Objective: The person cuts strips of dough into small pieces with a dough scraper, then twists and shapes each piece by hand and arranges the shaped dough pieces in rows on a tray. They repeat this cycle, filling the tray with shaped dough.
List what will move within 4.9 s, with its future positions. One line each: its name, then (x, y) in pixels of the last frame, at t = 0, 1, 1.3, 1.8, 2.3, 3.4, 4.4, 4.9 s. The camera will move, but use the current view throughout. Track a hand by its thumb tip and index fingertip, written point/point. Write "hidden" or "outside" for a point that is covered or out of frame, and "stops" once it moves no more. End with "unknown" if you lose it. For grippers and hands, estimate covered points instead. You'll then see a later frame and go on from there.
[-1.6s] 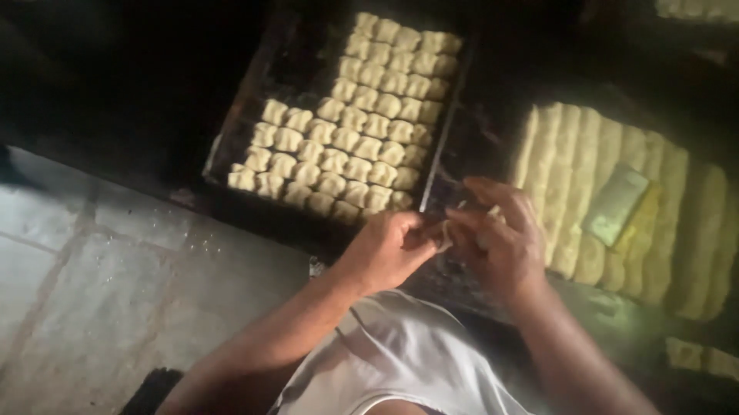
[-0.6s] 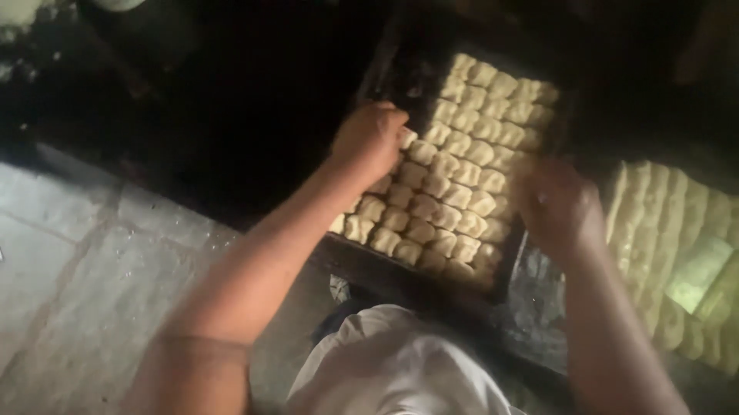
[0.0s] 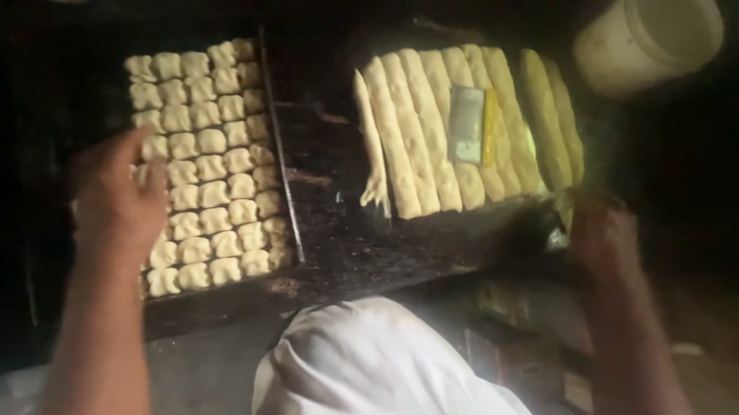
small dough piece: (566, 207) (515, 249) (499, 254) (490, 252) (395, 255) outside (36, 289) (7, 279)
left hand: (161, 158)/(149, 136) (468, 245)/(470, 232) (455, 234)/(453, 223) (451, 250)/(439, 250) (383, 250)/(372, 254) (158, 308)/(173, 299) (105, 311)/(30, 275) (100, 234)/(108, 228)
right hand: (578, 204)/(569, 191) (474, 248)/(486, 224) (474, 253)/(479, 246) (473, 232)/(469, 224) (405, 217)/(396, 196) (182, 301)/(148, 284) (141, 218)/(141, 207) (146, 186)/(129, 160)

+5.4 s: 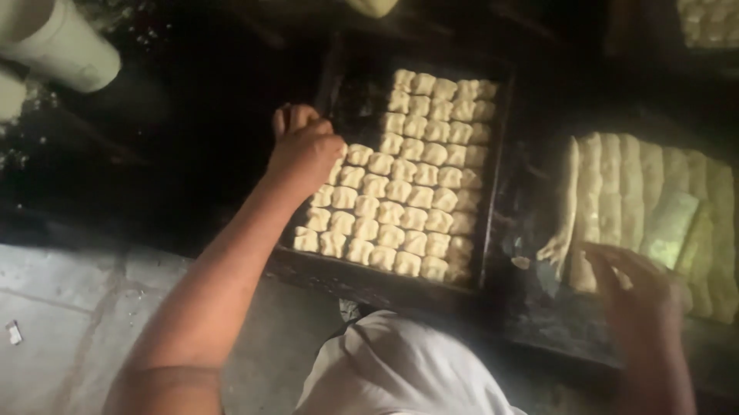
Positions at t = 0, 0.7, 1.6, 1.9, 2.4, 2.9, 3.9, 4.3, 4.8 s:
small dough piece: hidden outside (662, 317) (647, 331) (655, 326) (616, 297) (530, 244) (447, 237) (378, 87)
left hand: (339, 156)/(338, 156) (384, 148)/(388, 135) (636, 328)/(653, 326) (647, 324)/(639, 304) (656, 345)/(637, 321) (637, 314)/(633, 306) (541, 251)/(535, 241) (448, 254)/(444, 236) (312, 219)/(306, 191)
right hand: (591, 259)/(589, 249) outside (641, 353)/(677, 333) (654, 356)/(667, 342) (650, 333)/(651, 313) (634, 334)/(664, 334) (565, 295)/(569, 283) (460, 242)/(448, 230) (377, 86)/(373, 87)

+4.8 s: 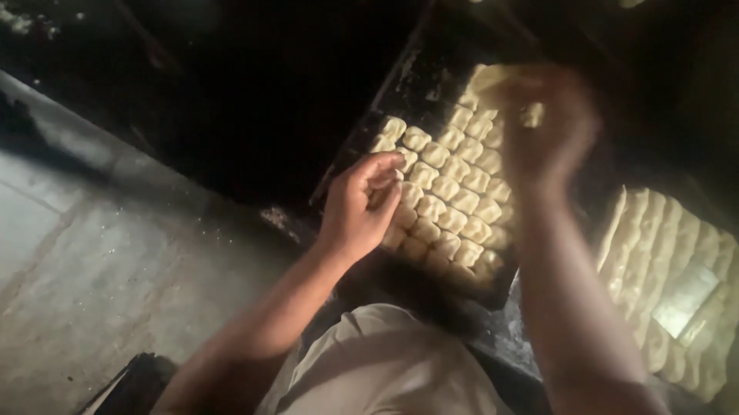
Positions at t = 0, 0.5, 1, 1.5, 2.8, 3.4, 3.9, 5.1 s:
small dough piece: (491, 83) (458, 125) (457, 131) (449, 127) stops
long dough strip: outside outside outside (729, 334) outside outside outside outside
left hand: (398, 181)/(402, 154) (448, 120)/(453, 126) (457, 126)/(462, 122) (508, 205)/(509, 179) outside outside outside (582, 361)/(576, 352)
right hand: (503, 81)/(498, 81) (551, 204)/(544, 192) (632, 333)/(629, 321) outside outside outside outside (590, 405)/(609, 377)

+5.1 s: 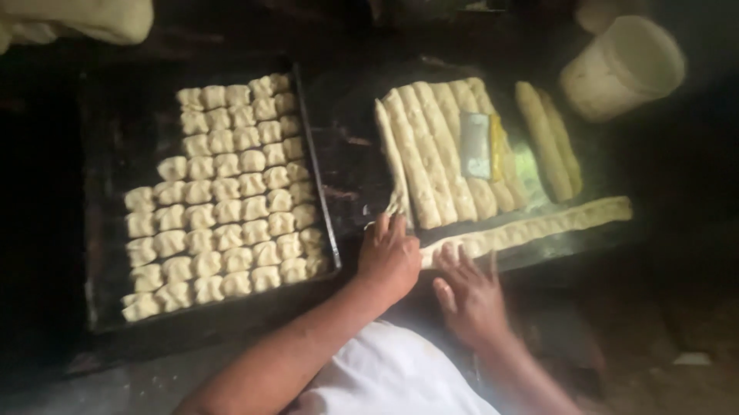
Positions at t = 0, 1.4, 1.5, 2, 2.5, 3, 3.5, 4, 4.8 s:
dough scraper with yellow handle: (482, 146) (458, 246) (460, 249) (514, 235) (596, 208) (612, 189) (460, 152) stops
long dough strip: (517, 233) (508, 220) (508, 220) hidden hidden hidden hidden hidden hidden
small dough piece: hidden hidden (408, 250) (408, 250) (408, 250) (408, 250) (424, 247) (458, 253) (406, 233)
left hand: (415, 255)/(409, 251) (411, 245)/(404, 246) (404, 237)/(405, 238) (396, 243)/(388, 240) (405, 236)/(397, 229) (398, 234)/(393, 230) (421, 250)/(418, 239) (458, 256)/(443, 221) (409, 242)/(403, 243)
right hand: (440, 281)/(439, 249) (469, 233)/(482, 219) (463, 240)/(472, 225) (517, 215)/(528, 210) (579, 200)/(587, 193) (615, 175)/(626, 177) (514, 130)/(523, 90) (463, 242)/(457, 225) (416, 221)/(402, 206)

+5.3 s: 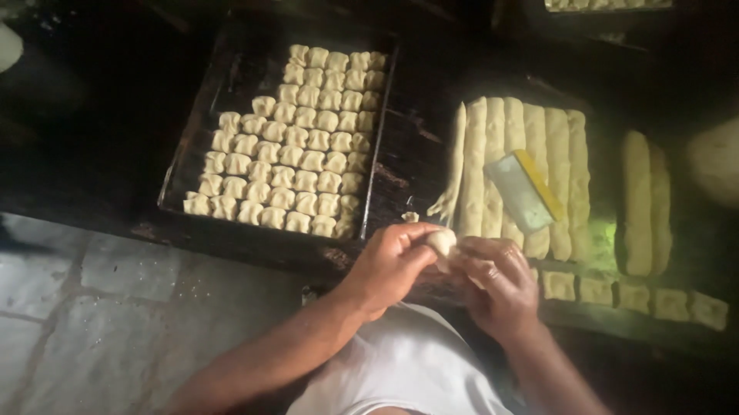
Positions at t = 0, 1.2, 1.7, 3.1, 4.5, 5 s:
small dough piece: (441, 244) (439, 227) (443, 242) (159, 98) (208, 90) (223, 108)
small dough piece: (460, 274) (460, 274) (460, 274) (460, 274) (460, 274) (439, 277)
left hand: (436, 250)/(453, 238) (440, 232)/(439, 216) (429, 246)/(429, 242) (135, 157)/(129, 151) (224, 104)/(222, 77) (386, 234)/(380, 212)
right hand: (451, 266)/(461, 249) (473, 254)/(469, 236) (442, 233)/(439, 226) (196, 130)/(191, 110) (493, 262)/(497, 249) (446, 282)/(455, 274)

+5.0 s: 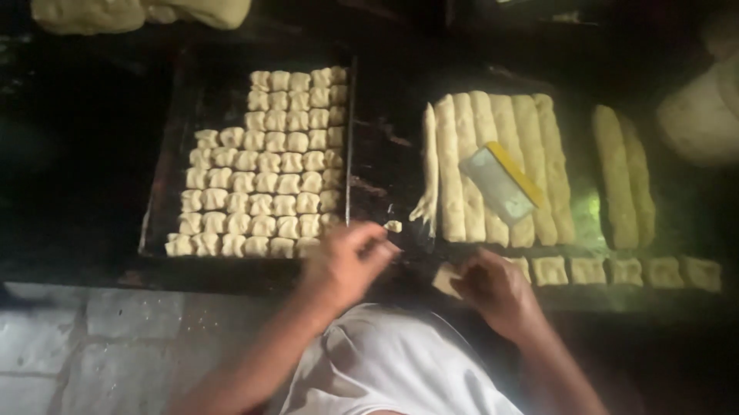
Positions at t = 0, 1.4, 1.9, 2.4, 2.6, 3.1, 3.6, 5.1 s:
small dough piece: (450, 279) (425, 248) (446, 255) (444, 243) (433, 252) (386, 253) (130, 121) (193, 136)
small dough piece: (516, 271) hidden hidden hidden hidden hidden hidden (410, 296)
left hand: (389, 246)/(380, 225) (411, 245)/(418, 231) (442, 266)/(450, 243) (433, 246)/(439, 230) (432, 257)/(411, 201) (258, 244)/(242, 213) (160, 244)/(146, 223) (396, 295)/(400, 272)
right hand: (458, 284)/(466, 274) (439, 260)/(442, 253) (451, 239)/(453, 228) (455, 245)/(450, 236) (447, 255)/(441, 226) (390, 269)/(384, 256) (155, 125)/(157, 107) (423, 281)/(412, 270)

